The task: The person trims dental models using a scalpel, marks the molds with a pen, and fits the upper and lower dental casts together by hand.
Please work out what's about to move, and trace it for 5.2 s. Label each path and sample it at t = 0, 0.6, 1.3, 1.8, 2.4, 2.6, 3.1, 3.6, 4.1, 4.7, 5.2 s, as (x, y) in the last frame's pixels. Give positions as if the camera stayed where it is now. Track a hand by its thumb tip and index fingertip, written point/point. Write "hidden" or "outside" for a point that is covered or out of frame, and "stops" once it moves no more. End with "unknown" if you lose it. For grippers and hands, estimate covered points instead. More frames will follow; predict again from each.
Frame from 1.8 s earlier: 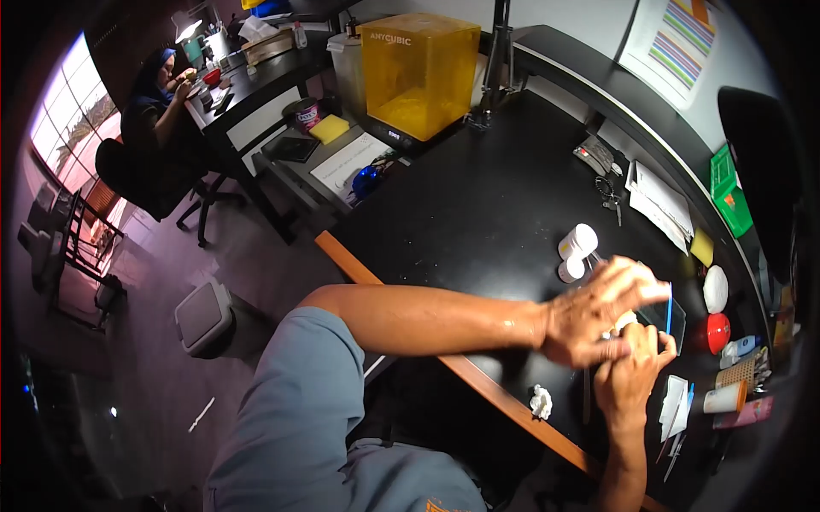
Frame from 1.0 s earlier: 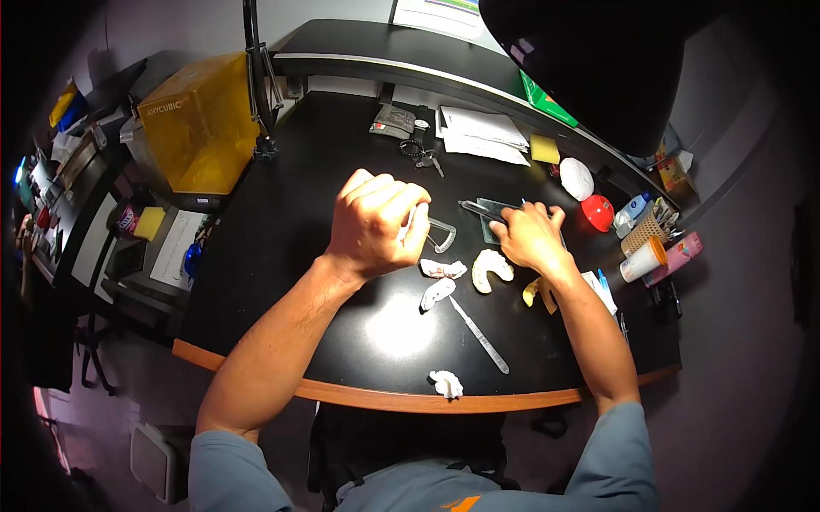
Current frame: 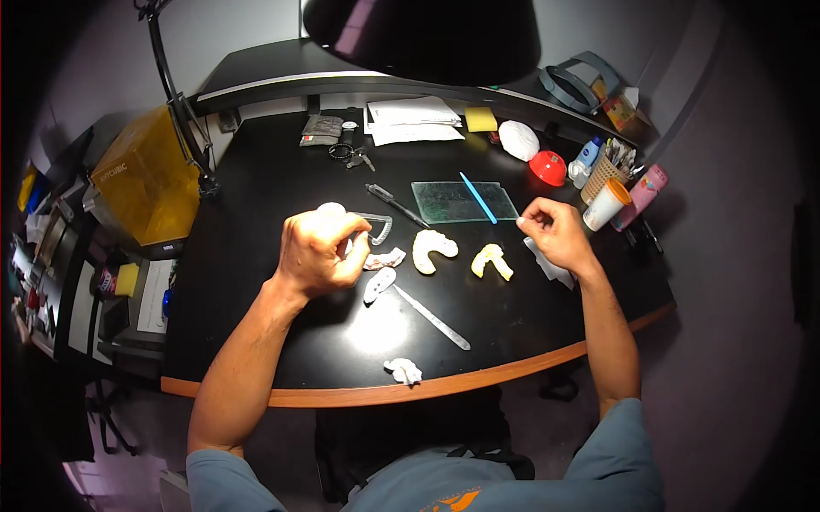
larger yellow dental cast: (433, 248) (433, 248) (433, 248) (433, 256) (434, 268) (424, 266) (417, 254) (426, 267) (418, 259) stops
smaller yellow dental cast: (491, 259) (491, 259) (491, 259) (491, 259) (491, 259) (491, 259) (487, 251) (460, 237) (447, 248) stops
left hand: (358, 235)/(362, 231) (371, 249)/(377, 245) (377, 259)/(387, 254) (387, 271)/(401, 261) (419, 262)/(434, 257) (411, 262)/(430, 251) (418, 281)/(415, 236) (437, 301)/(422, 235) (432, 297)/(414, 227) (432, 303)/(414, 231) (432, 297)/(421, 224)
right hand: (519, 220)/(526, 223) (472, 249)/(465, 246) (451, 257)/(451, 221) (452, 249)/(451, 242) (459, 263)/(460, 242) (477, 248)/(469, 218) (487, 245)/(488, 240) (454, 258)/(466, 242) (447, 288)/(453, 250) stops

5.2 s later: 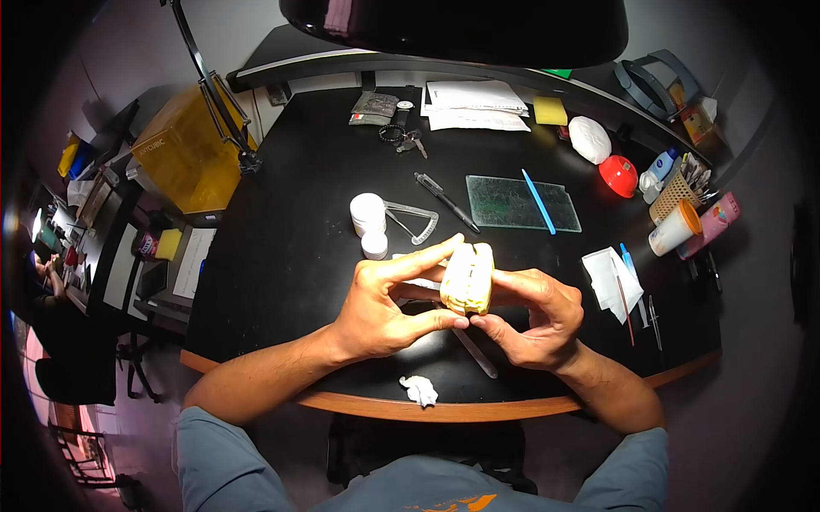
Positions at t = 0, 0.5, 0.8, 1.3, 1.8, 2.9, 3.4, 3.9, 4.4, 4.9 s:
larger yellow dental cast: (457, 276) (459, 278) (458, 287) (459, 271) (455, 276) (465, 294) (463, 292) (449, 282) (443, 291) (444, 287)
smaller yellow dental cast: (480, 279) (480, 284) (478, 296) (482, 279) (470, 292) (471, 313) (469, 312) (465, 302) (460, 310) (457, 306)
left hand: (460, 323)/(461, 236) (459, 314)/(459, 246) (458, 295)/(458, 256) (457, 299)/(459, 242) (465, 326)/(462, 254) (452, 329)/(469, 272) (459, 340)/(466, 269) (451, 326)/(451, 266) stops
right hand: (475, 318)/(491, 274) (477, 321)/(486, 261) (480, 320)/(482, 263) (475, 316)/(487, 263) (469, 319)/(472, 291) (469, 331)/(484, 278) (469, 333)/(477, 274) (477, 318)/(476, 262) (460, 330)/(461, 271) (459, 331)/(463, 271)

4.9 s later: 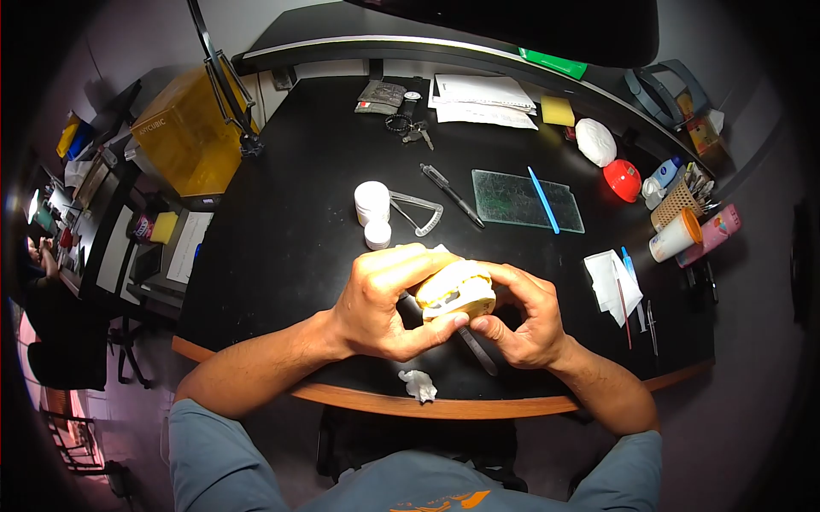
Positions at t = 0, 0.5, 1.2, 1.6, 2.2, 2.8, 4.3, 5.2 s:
larger yellow dental cast: (451, 280) (462, 276) (474, 286) (476, 285) (475, 284) (475, 285) (456, 272) (447, 301)
smaller yellow dental cast: (461, 301) (463, 301) (479, 309) (480, 307) (479, 308) (479, 309) (472, 307) (522, 266)
left hand: (454, 319)/(456, 265) (447, 316)/(462, 260) (431, 318)/(459, 267) (443, 319)/(461, 269) (443, 319)/(463, 267) (442, 319)/(462, 268) (462, 305)/(462, 257) (446, 283)/(458, 281)
right hand: (464, 327)/(469, 265) (470, 319)/(483, 258) (472, 327)/(494, 266) (471, 327)/(495, 265) (471, 327)/(493, 267) (471, 326)/(492, 266) (471, 325)/(487, 260) (551, 270)/(506, 260)

